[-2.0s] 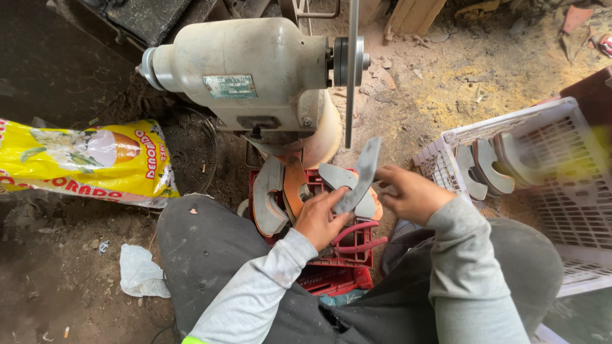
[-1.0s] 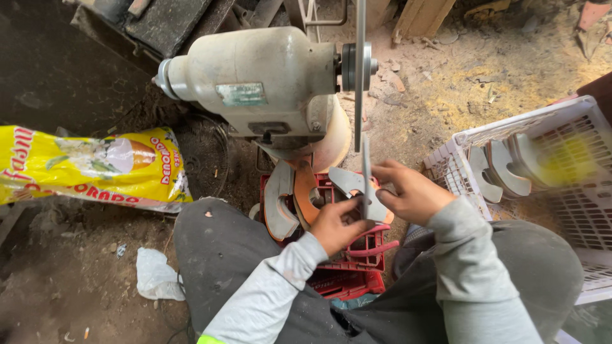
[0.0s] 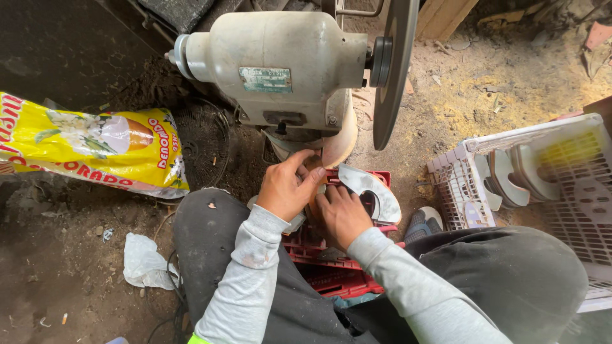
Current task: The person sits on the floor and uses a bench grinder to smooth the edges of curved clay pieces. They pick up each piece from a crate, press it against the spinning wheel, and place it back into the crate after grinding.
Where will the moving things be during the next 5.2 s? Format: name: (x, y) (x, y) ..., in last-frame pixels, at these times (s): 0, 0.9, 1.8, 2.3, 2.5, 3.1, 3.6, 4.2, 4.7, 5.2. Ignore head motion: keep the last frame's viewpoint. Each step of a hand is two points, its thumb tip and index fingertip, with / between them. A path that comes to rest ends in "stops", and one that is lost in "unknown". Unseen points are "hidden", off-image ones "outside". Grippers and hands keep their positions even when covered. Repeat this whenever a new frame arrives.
orange curved clay piece: (345, 201) (397, 234) (380, 159) (379, 160) (381, 146) (392, 166) (380, 150) (387, 158) (378, 162) (391, 175)
left hand: (324, 171)/(313, 152) (387, 259)/(408, 249) (383, 192)/(383, 179) (383, 190)/(387, 174) (383, 174)/(387, 169) (381, 206)/(378, 181) (381, 181)/(384, 185) (383, 200)/(384, 183) (377, 189)/(378, 194) (379, 217)/(368, 199)
right hand: (317, 219)/(325, 204) (419, 194)/(411, 187) (398, 153)/(386, 131) (401, 151)/(388, 130) (399, 141)/(387, 114) (417, 157)/(397, 141) (397, 150)/(385, 121) (403, 161)/(389, 142) (393, 163)/(380, 125) (410, 185)/(396, 166)

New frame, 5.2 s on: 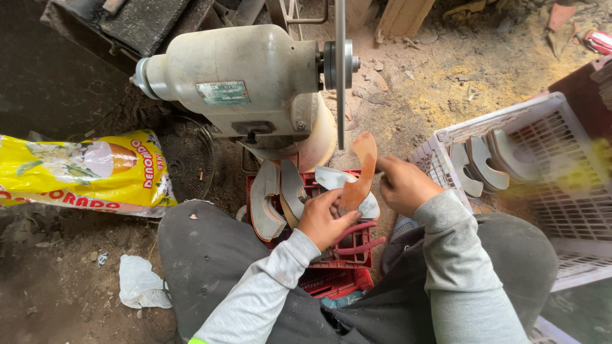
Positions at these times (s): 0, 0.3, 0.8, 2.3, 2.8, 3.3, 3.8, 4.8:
orange curved clay piece: (365, 174) (350, 150) (363, 194) (350, 143) (354, 177) (349, 153) (356, 161) (352, 155)
left hand: (358, 216)/(347, 199) (353, 176)/(357, 177) (375, 236)/(368, 225) (366, 178)/(362, 167) (362, 222)/(342, 194) (364, 190)/(360, 179) (372, 204)/(361, 182) (371, 198)/(362, 180)
right hand: (384, 182)/(369, 164) (368, 153)/(350, 119) (373, 202)/(349, 171) (373, 144)/(353, 116) (384, 173)/(369, 165) (366, 145)/(349, 123) (377, 162)/(360, 147) (370, 155)/(355, 142)

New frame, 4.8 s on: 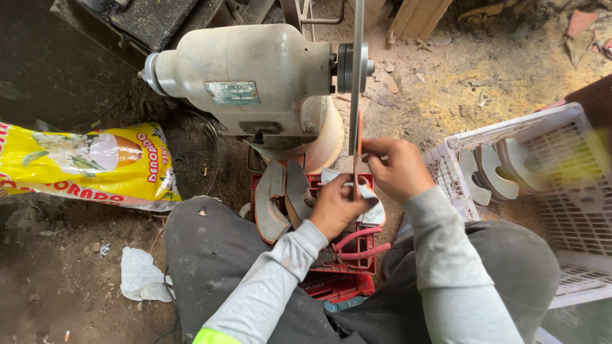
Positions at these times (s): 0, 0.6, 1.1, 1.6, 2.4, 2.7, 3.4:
orange curved clay piece: (358, 156) (354, 178) (365, 172) (384, 204) (376, 157) (358, 152) (366, 157)
left hand: (376, 200)/(366, 182) (368, 222)/(353, 197) (357, 217)/(343, 187) (357, 213)/(365, 192) (368, 202)/(359, 184) (364, 189)/(367, 178) (366, 198)/(368, 182)
right hand: (375, 157)/(360, 142) (379, 182)/(362, 171) (405, 165)/(387, 160) (389, 201)/(381, 191) (374, 168)/(379, 157) (369, 140)/(359, 122) (379, 158)/(367, 139)

